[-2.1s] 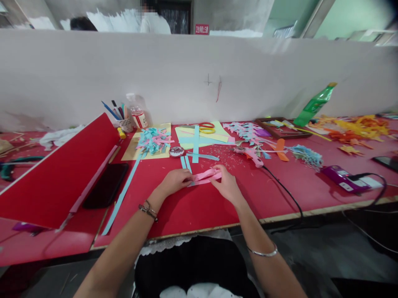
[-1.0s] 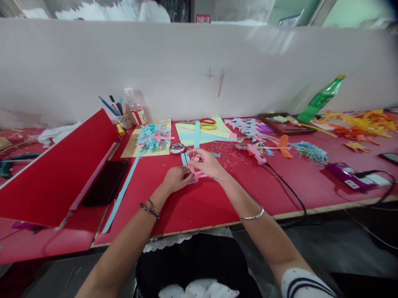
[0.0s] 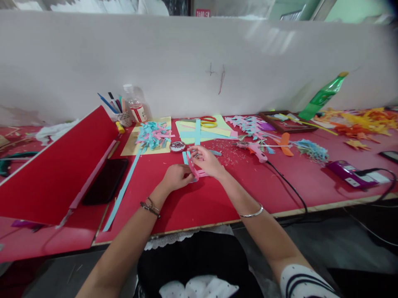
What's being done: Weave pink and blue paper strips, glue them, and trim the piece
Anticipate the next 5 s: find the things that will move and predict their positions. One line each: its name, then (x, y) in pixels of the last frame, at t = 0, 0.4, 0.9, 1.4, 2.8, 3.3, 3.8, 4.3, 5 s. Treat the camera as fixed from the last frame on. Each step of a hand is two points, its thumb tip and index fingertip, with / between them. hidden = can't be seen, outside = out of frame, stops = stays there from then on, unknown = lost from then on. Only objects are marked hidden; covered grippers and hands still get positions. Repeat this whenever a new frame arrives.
left hand: (192, 175)/(194, 178) (194, 172)/(193, 177) (194, 173)/(193, 176) (196, 174)/(193, 177) (192, 170)/(185, 179) (192, 170)/(187, 179) (192, 170)/(185, 180) (192, 170)/(186, 180) (192, 171)/(190, 179)
right hand: (192, 159)/(188, 152) (189, 160)/(185, 153) (188, 163)/(184, 157) (188, 165)/(185, 157) (210, 171)/(211, 171) (215, 171)/(217, 172) (218, 171)/(212, 165) (220, 172)/(215, 166) (205, 179)/(201, 174)

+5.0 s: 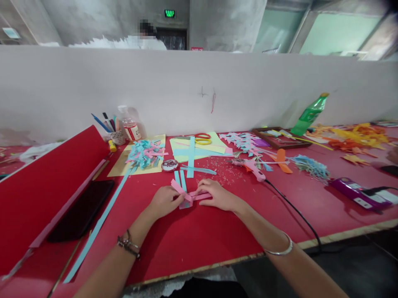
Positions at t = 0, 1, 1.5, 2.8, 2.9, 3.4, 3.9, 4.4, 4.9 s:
right hand: (199, 202)/(195, 196) (202, 196)/(204, 197) (205, 195)/(203, 191) (183, 190)/(181, 188) (183, 189)/(181, 188) (185, 186)/(183, 188) (186, 185)/(182, 185) (193, 175)/(190, 189) (187, 189)/(185, 191)

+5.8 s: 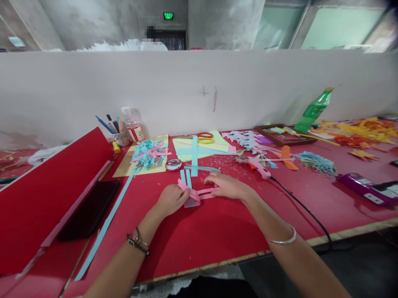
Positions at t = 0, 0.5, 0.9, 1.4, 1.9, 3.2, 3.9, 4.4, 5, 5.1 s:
long light blue paper strip: (203, 168) (203, 168) (203, 168) (203, 168) (203, 168) (206, 166) (209, 216) (199, 209) (218, 208) (217, 208)
right hand: (212, 192)/(205, 186) (208, 185)/(207, 188) (204, 181)/(202, 179) (199, 187)/(195, 186) (195, 188)/(193, 189) (213, 172)/(211, 171) (202, 199)/(200, 199) (207, 199)/(202, 198) (205, 207)/(200, 208) (206, 209)/(201, 207)

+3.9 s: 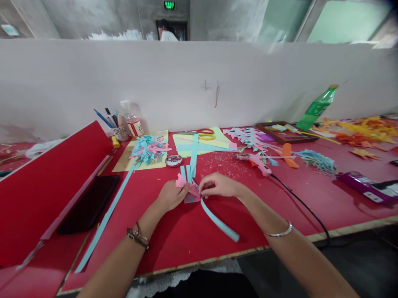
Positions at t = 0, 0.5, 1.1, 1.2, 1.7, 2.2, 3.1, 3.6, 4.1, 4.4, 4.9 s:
pink paper strips: (193, 190) (193, 190) (192, 189) (192, 190) (194, 190) (194, 191) (207, 193) stops
long light blue paper strip: (208, 212) (198, 204) (217, 204) (217, 204) (204, 212) (204, 213) (203, 216) stops
left hand: (188, 183)/(185, 194) (188, 184)/(185, 194) (188, 184)/(185, 194) (188, 184)/(185, 194) (188, 184)/(184, 194) (188, 184)/(184, 194) (193, 198)/(196, 191) (195, 199)/(197, 190) (191, 198)/(193, 189) stops
right hand: (202, 195)/(200, 195) (207, 195)/(202, 194) (205, 203)/(200, 204) (205, 205)/(200, 202) (205, 202)/(199, 190) (205, 202)/(196, 184) (217, 161)/(214, 160) (207, 191)/(204, 187) (202, 203)/(194, 185) (202, 204)/(192, 183) (205, 196)/(199, 186)

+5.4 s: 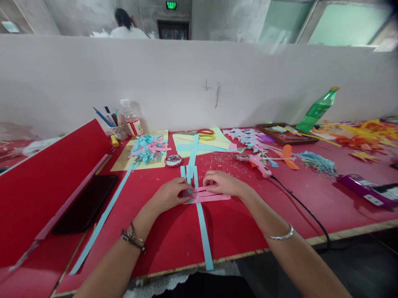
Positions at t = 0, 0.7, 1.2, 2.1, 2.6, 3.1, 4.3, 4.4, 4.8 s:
left hand: (190, 198)/(194, 192) (196, 194)/(191, 193) (190, 187)/(195, 188) stops
right hand: (208, 188)/(205, 189) (192, 185)/(192, 186) (210, 207)/(209, 199) (208, 202)/(206, 201) (215, 203)/(202, 201) (213, 202)/(204, 200) (202, 195)/(197, 191) (202, 194)/(197, 189) (204, 193)/(200, 191)

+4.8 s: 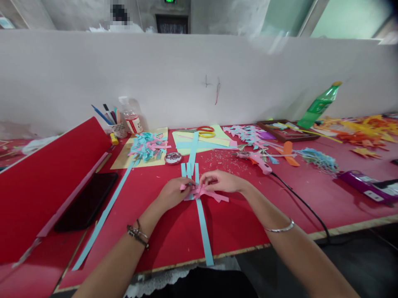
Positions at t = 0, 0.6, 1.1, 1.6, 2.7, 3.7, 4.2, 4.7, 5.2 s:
left hand: (190, 186)/(197, 186) (190, 186)/(196, 186) (195, 191)/(189, 192) stops
right hand: (204, 190)/(200, 188) (206, 183)/(203, 187) (191, 185)/(190, 186) (196, 181)/(190, 171) (202, 190)/(200, 190) (207, 203)/(203, 195) (200, 194)/(200, 192) (205, 186)/(197, 186) (210, 182)/(202, 185)

